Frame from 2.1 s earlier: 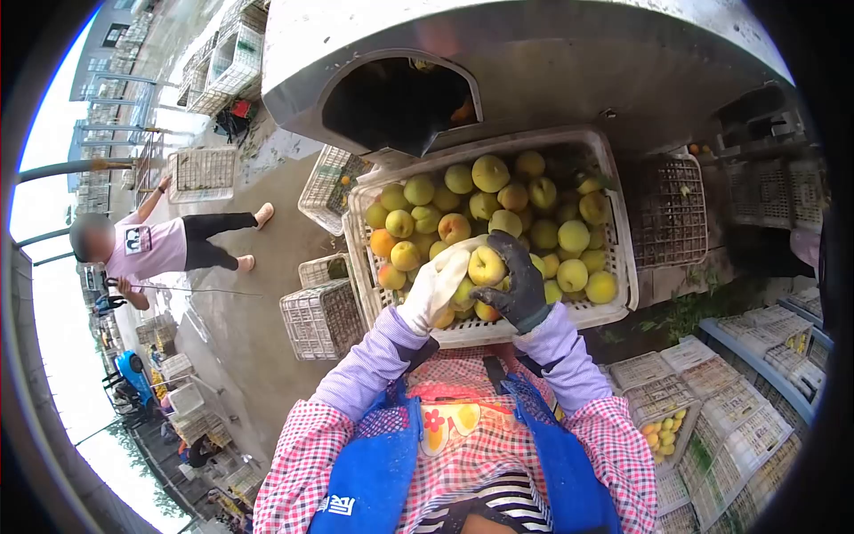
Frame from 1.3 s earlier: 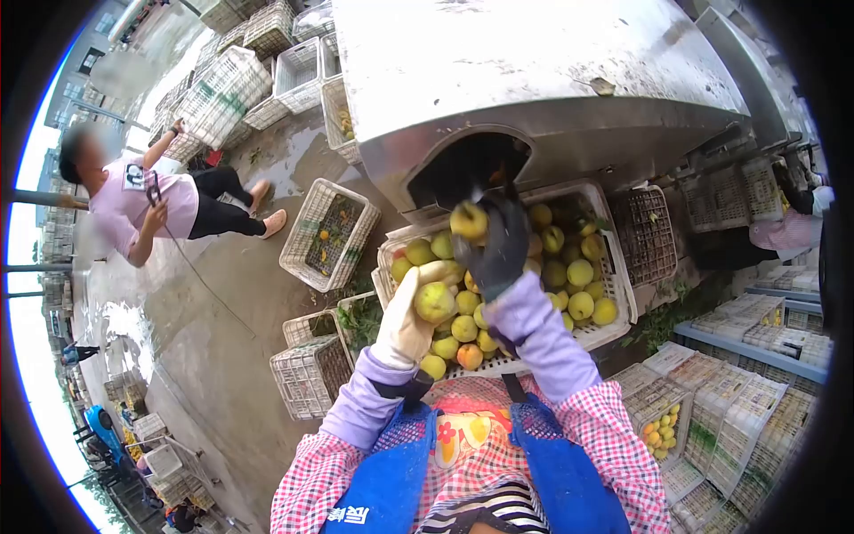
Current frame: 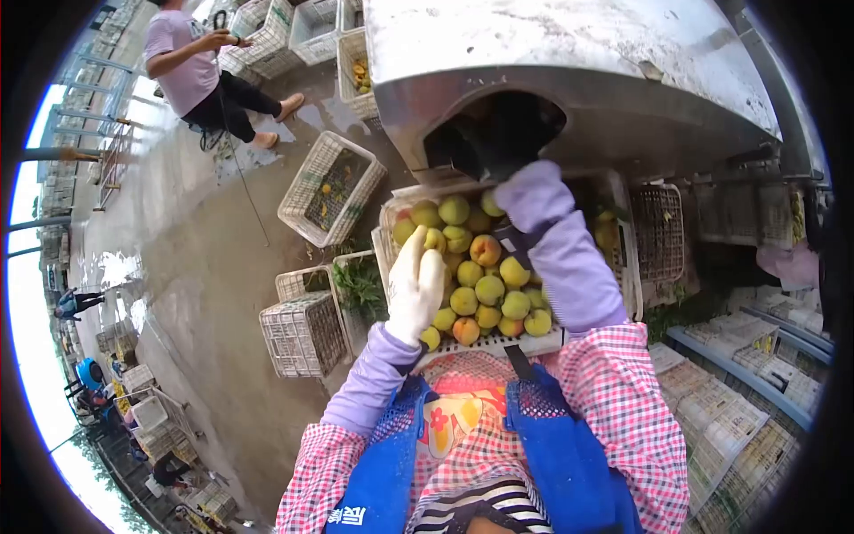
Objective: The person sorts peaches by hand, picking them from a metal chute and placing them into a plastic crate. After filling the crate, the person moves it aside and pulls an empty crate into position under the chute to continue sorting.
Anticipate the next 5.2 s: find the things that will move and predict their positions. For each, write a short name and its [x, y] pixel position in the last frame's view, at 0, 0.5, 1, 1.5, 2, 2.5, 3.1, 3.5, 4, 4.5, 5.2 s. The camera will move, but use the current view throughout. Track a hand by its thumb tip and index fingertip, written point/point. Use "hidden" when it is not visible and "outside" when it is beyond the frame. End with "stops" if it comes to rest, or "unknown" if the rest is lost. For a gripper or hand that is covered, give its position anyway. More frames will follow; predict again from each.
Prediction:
yellow peach with leaves: hidden [517, 276] [521, 281] [479, 163] hidden hidden hidden hidden hidden hidden hidden
orange-yellow peach: [486, 250] [486, 250] [469, 261] [444, 278] [453, 271] [479, 160] hidden hidden hidden hidden hidden
yellow-green peach: [526, 200] [526, 200] [526, 200] [526, 200] [526, 200] [525, 200] [525, 199] [518, 228] [508, 250] [484, 175] hidden
yellow-green peach: hidden hidden hidden hidden hidden hidden hidden hidden [460, 244] [427, 236] [480, 218]
yellow-green peach: hidden hidden hidden hidden hidden hidden hidden hidden [449, 286] [423, 284] [451, 273]
left hand: [437, 260]/[430, 235] [479, 257]/[495, 237] [500, 257]/[500, 234] [426, 270]/[437, 244] [420, 246]/[452, 235] [411, 244]/[426, 222] [467, 244]/[443, 208] [481, 266]/[474, 233] [451, 248]/[455, 225] [410, 240]/[420, 218] [433, 227]/[453, 214]
right hand: [473, 177]/[484, 149] [524, 285]/[515, 262] [523, 310]/[526, 255] [465, 173]/[497, 136] [447, 306]/[462, 239] [460, 180]/[493, 138] [517, 218]/[536, 180] [525, 236]/[521, 196] [493, 276]/[523, 222] [466, 186]/[501, 149] [460, 245]/[493, 186]

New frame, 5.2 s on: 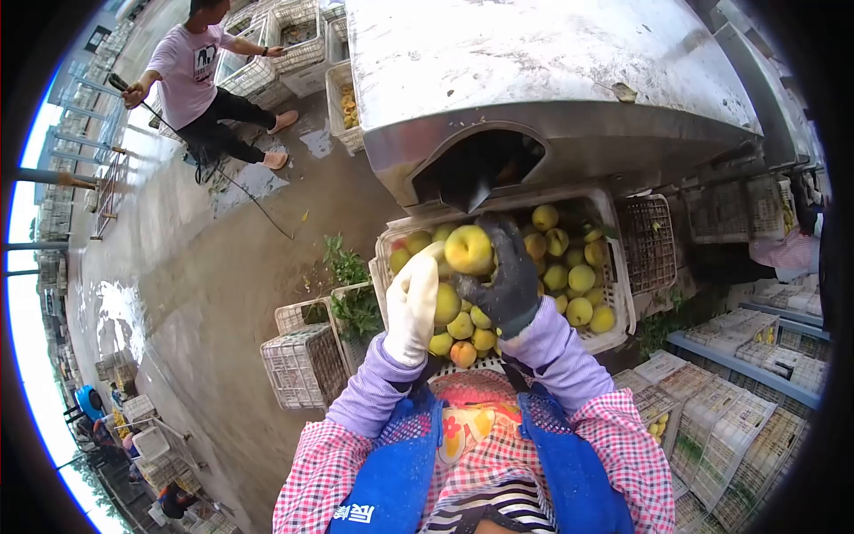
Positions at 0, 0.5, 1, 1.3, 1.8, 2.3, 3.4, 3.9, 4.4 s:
yellow-green peach: [444, 303] [434, 282] [461, 272] hidden hidden hidden hidden hidden hidden
yellow-green peach: hidden hidden hidden hidden hidden hidden hidden [496, 283] [462, 266]
left hand: [425, 262]/[444, 247] [408, 254]/[425, 238] [435, 262]/[456, 245] [412, 253]/[419, 240] [453, 253]/[445, 225] [444, 260]/[462, 243] [447, 303]/[445, 274] [459, 289]/[465, 283] [451, 290]/[455, 260]
right hand: [451, 277]/[480, 219] [445, 275]/[460, 208] [450, 294]/[472, 246] [442, 179]/[460, 150] [478, 243]/[481, 218] [459, 279]/[485, 229] [467, 208]/[477, 175] [496, 303]/[494, 266] [453, 301]/[476, 238]

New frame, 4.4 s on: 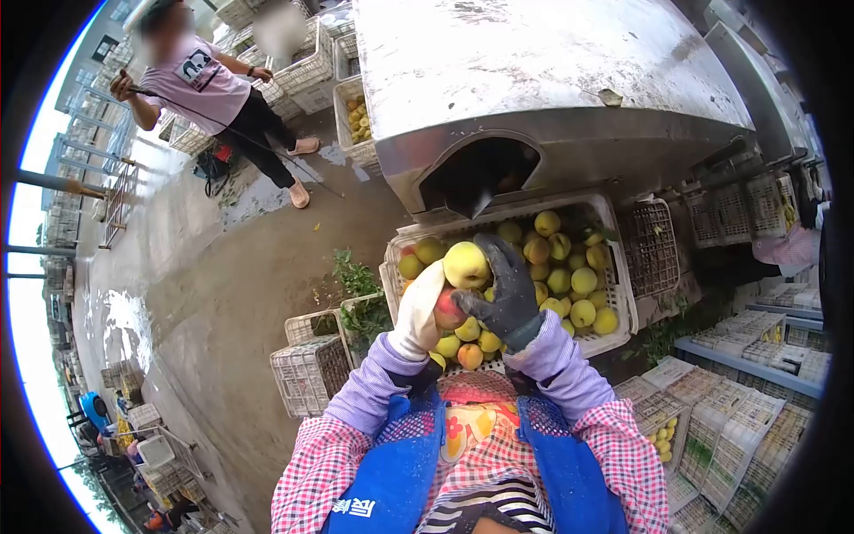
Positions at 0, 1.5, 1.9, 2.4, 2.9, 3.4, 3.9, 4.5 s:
red-blushed peach: [450, 308] [462, 230] hidden hidden hidden hidden hidden hidden
yellow-green peach: hidden hidden [506, 254] [507, 262] [481, 252] hidden hidden hidden
yellow-green peach: hidden hidden hidden [453, 288] [455, 287] [431, 266] [462, 255] hidden
left hand: [456, 287]/[459, 261] [420, 240]/[443, 229] [464, 300]/[470, 270] [478, 328]/[468, 301] [455, 258]/[462, 237] [412, 246]/[430, 234] [460, 261]/[453, 234] [472, 297]/[468, 277]
right hand: [458, 298]/[478, 238] [449, 244]/[470, 198] [503, 233]/[510, 203] [508, 279]/[506, 245] [469, 274]/[497, 225] [442, 184]/[462, 153] [440, 274]/[473, 220] [491, 257]/[487, 234]

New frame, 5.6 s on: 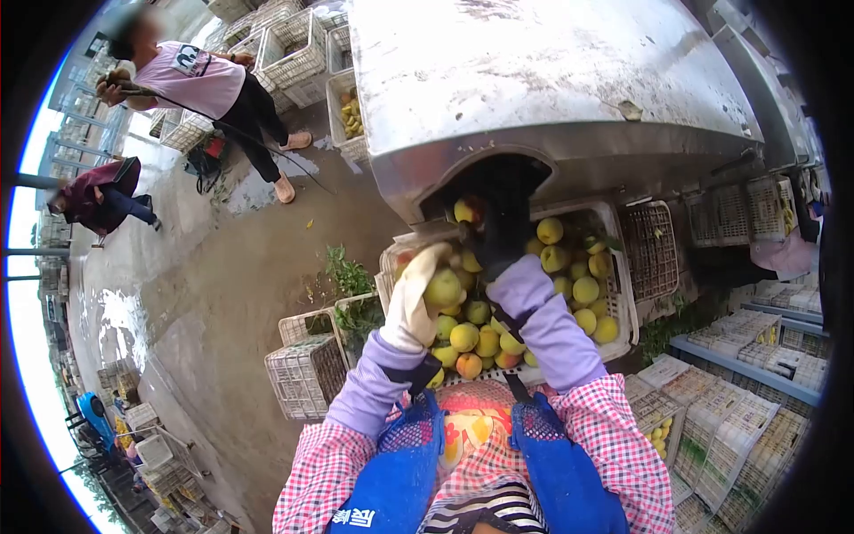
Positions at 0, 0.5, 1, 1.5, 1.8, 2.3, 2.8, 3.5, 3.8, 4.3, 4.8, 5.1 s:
green peach: [442, 288] [442, 264] [470, 267] hidden hidden hidden hidden hidden hidden hidden hidden hidden
yellow-green peach: [512, 342] [512, 342] [512, 342] [512, 342] [510, 341] [495, 301] hidden hidden hidden hidden hidden hidden
yellow peach: hidden hidden hidden hidden hidden [462, 333] [435, 294] [468, 277] [468, 263] [461, 180] hidden hidden
left hand: [439, 273]/[448, 250] [418, 249]/[441, 237] [468, 269]/[450, 225] [463, 312]/[463, 285] [475, 344]/[482, 321] [463, 294]/[482, 274] [415, 259]/[433, 248] [428, 246]/[455, 221] [442, 249]/[463, 224] [412, 256]/[423, 239] [515, 309]/[511, 281] [511, 286]/[512, 279]
right hand: [463, 226]/[477, 193] [445, 232]/[459, 177] [456, 287]/[478, 233] [472, 240]/[480, 200] [509, 357]/[502, 329] [477, 328]/[504, 274] [444, 205]/[467, 173] [455, 307]/[478, 251] [457, 289]/[482, 239] [447, 199]/[471, 166] [537, 304]/[543, 292] [521, 305]/[538, 286]

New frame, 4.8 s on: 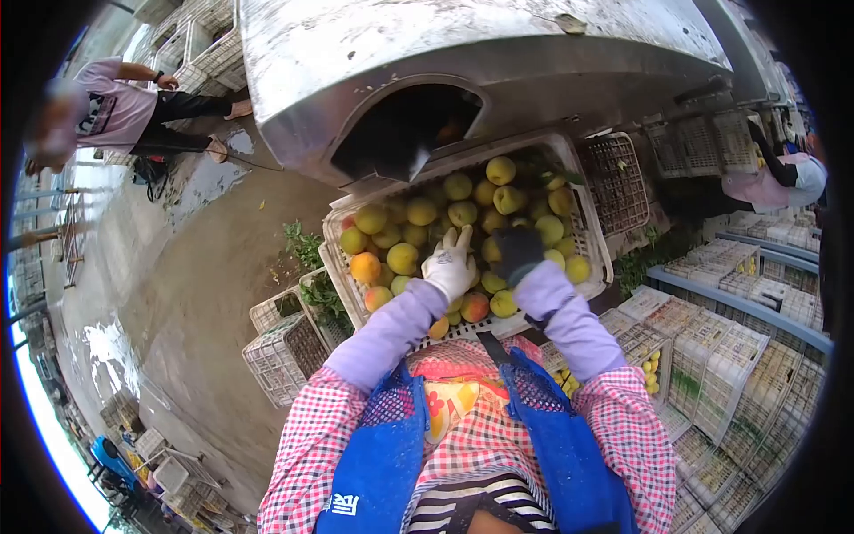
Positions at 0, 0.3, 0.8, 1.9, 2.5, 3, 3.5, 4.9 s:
yellow-green peach: [494, 248] [492, 249] [533, 255] [400, 155] hidden hidden hidden hidden
yellow-green peach: hidden hidden [492, 261] [382, 259] [403, 196] hidden hidden hidden
yellow peach: [500, 170] [500, 170] [500, 170] [500, 170] [500, 170] [500, 170] [435, 240] hidden
left hand: [472, 259]/[464, 230] [466, 235]/[466, 227] [495, 250]/[492, 247] [365, 232]/[374, 209] [358, 232]/[363, 194] [365, 246]/[381, 228] [424, 221]/[440, 204] [466, 226]/[479, 199]
right hand: [496, 251]/[501, 237] [481, 254]/[496, 231] [535, 262]/[536, 233] [381, 171]/[409, 132] [384, 219]/[416, 158] [472, 192]/[491, 154] [438, 278]/[448, 208] [502, 217]/[505, 181]

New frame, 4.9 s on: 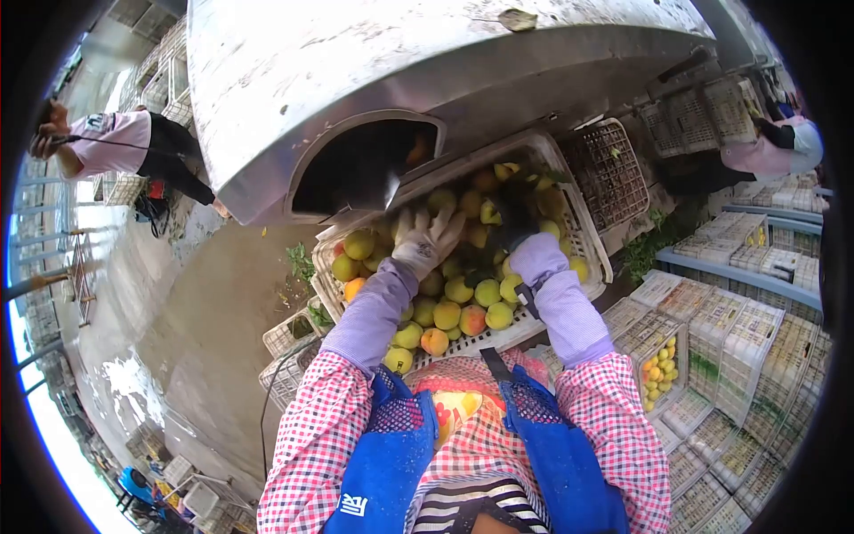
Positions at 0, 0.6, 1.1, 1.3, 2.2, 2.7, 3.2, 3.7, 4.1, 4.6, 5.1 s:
yellow peach with red blush: hidden [411, 266] [342, 286] [339, 278] hidden hidden hidden hidden hidden hidden hidden
yellow-green peach: hidden [424, 325] [358, 348] [356, 348] [352, 299] [356, 214] hidden hidden hidden hidden hidden
green peach with pink blush: hidden hidden hidden hidden hidden hidden hidden [438, 271] [396, 263] hidden hidden
large yellow-green peach: hidden hidden hidden hidden hidden hidden hidden [406, 301] [387, 316] [354, 287] [361, 246]
left hand: [453, 242]/[463, 214] [425, 268]/[407, 240] [351, 305]/[326, 255] [338, 307]/[336, 249] [288, 262]/[319, 233] [301, 273]/[308, 246] [408, 287]/[409, 266] [388, 271]/[417, 258] [363, 268]/[398, 248] [317, 265]/[344, 243] [318, 264]/[336, 241]
right hand: [490, 228]/[489, 191] [437, 289]/[459, 231] [332, 192]/[345, 144] [350, 261]/[348, 197] [355, 319]/[354, 245] [347, 229]/[368, 186] [473, 231]/[477, 209] [443, 287]/[437, 237] [385, 299]/[408, 224] [340, 188]/[360, 150] [352, 269]/[369, 201]

